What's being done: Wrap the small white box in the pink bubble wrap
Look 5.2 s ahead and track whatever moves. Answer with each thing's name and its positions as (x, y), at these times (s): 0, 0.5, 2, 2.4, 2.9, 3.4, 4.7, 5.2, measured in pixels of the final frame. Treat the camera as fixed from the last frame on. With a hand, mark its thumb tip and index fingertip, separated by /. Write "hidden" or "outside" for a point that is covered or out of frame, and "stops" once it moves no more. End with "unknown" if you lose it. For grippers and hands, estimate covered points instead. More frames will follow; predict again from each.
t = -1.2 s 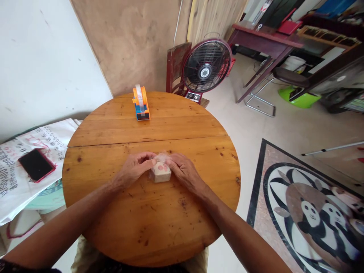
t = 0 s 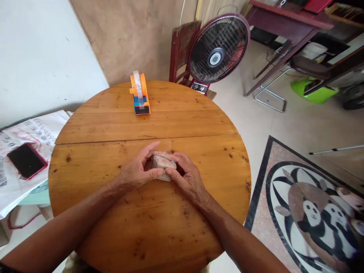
small white box in pink bubble wrap: (163, 165) (162, 166) (160, 176) (160, 181) (158, 183) (158, 182) (157, 167) (155, 168)
strip of clear tape: (166, 146) (164, 144) (170, 151) (170, 155) (174, 156) (172, 156) (171, 146) (172, 145)
left hand: (163, 169)/(160, 143) (163, 166)/(162, 142) (155, 172)/(169, 149) (155, 176)/(171, 153) (151, 176)/(171, 156) (153, 175)/(170, 156) (153, 172)/(161, 140) (146, 171)/(158, 139)
right hand: (167, 169)/(164, 156) (174, 167)/(176, 146) (181, 143)/(168, 133) (176, 162)/(161, 141) (182, 154)/(171, 150) (173, 151)/(174, 152) (170, 131)/(176, 139) (176, 131)/(179, 138)

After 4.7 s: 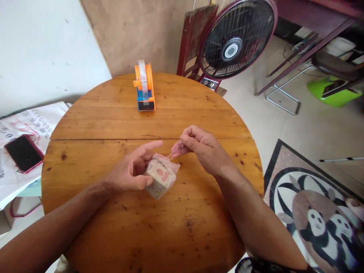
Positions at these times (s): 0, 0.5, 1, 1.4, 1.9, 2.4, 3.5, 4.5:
small white box in pink bubble wrap: (161, 176) (158, 178) (158, 175) (158, 170) (158, 170) (159, 168) (153, 166) (153, 163)
strip of clear tape: (177, 151) (179, 151) (177, 152) (173, 149) (172, 153) (168, 156) hidden hidden
left hand: (155, 182)/(166, 143) (148, 182)/(164, 143) (152, 179)/(162, 142) (154, 173)/(160, 140) (156, 173)/(162, 141) (157, 169)/(160, 141) (154, 158)/(158, 150) (153, 155)/(158, 148)
right hand: (178, 134)/(184, 143) (185, 135)/(188, 143) (181, 141)/(186, 145) (179, 135)/(183, 142) (178, 144)/(180, 148) (173, 148)/(175, 151) (158, 168)/(155, 170) (157, 174)/(152, 173)

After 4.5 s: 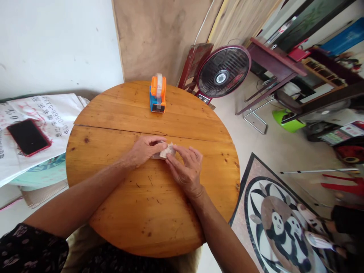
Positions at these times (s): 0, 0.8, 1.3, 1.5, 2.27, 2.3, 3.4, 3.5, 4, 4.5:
small white box in pink bubble wrap: (166, 152) (168, 152) (169, 155) (169, 155) (169, 156) (169, 156) (167, 156) (167, 156) (168, 158) (169, 160)
left hand: (167, 145)/(167, 142) (167, 143)/(167, 143) (166, 149)/(167, 144) (164, 146)/(166, 144) (164, 144)/(166, 144) (164, 144)/(166, 144) (166, 149)/(167, 148) (166, 150)/(167, 149) (167, 153)/(169, 151) (168, 155)/(169, 153)
right hand: (169, 159)/(166, 157) (169, 161)/(174, 142) (170, 162)/(173, 143) (168, 168)/(174, 141) (178, 160)/(177, 148) (178, 161)/(177, 149) (174, 160)/(171, 161) (175, 160)/(172, 161) (173, 162)/(172, 163) (178, 159)/(174, 159)

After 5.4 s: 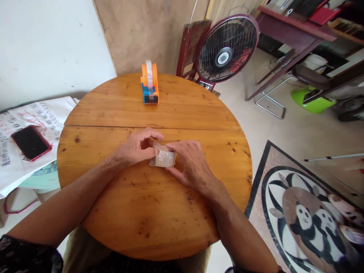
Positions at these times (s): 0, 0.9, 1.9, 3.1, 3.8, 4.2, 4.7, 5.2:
small white box in pink bubble wrap: (164, 157) (167, 149) (162, 160) (156, 167) (153, 167) stops
left hand: (158, 151)/(163, 140) (160, 159)/(168, 128) (165, 154)/(166, 152) (160, 156)/(164, 160) (158, 154)/(158, 161) (160, 153)/(160, 160) (160, 154)/(156, 162) (159, 156)/(155, 163)
right hand: (167, 165)/(164, 148) (168, 163)/(171, 140) (171, 160)/(168, 162) (169, 162)/(164, 167) (162, 164)/(165, 170) (164, 165)/(160, 167) (162, 162)/(162, 165) (167, 166)/(165, 172)

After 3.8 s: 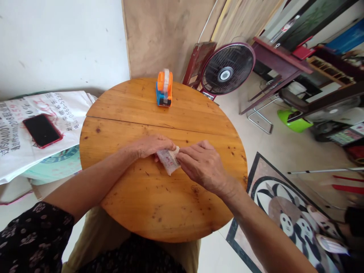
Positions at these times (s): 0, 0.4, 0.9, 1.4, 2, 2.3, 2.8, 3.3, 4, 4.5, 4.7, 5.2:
left hand: (175, 149)/(172, 156) (176, 149)/(174, 155) (176, 149)/(172, 156) (176, 151)/(171, 157) (175, 151)/(172, 159) (174, 152)/(170, 159) (175, 152)/(170, 158) (172, 151)/(168, 158) (175, 153)/(169, 160) (175, 152)/(169, 160) (175, 153)/(169, 161) (179, 149)/(181, 151)
right hand: (181, 156)/(181, 163) (183, 158)/(178, 159) (179, 155)/(178, 158) (184, 159)/(180, 164) (182, 158)/(179, 160) (184, 159)/(180, 164) (181, 157)/(180, 162) (178, 155)/(181, 163) (185, 158)/(179, 160) (180, 157)/(180, 162) (180, 157)/(179, 161) (187, 163)/(180, 157)

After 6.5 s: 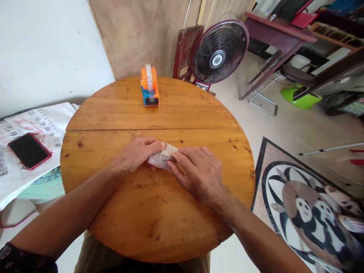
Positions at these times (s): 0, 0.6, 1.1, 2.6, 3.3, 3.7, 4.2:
small white box in pink bubble wrap: (163, 157) (167, 159) (173, 153) (171, 149) (170, 154) (170, 158) (175, 156)
left hand: (168, 145)/(162, 153) (169, 147)/(166, 153) (165, 142)/(166, 140) (22, 269)/(51, 246) (25, 242)/(35, 234) (150, 180)/(154, 171) (173, 161)/(169, 142)
right hand: (169, 160)/(174, 160) (185, 155)/(179, 153) (177, 161)/(175, 139) (172, 157)/(174, 139) unknown

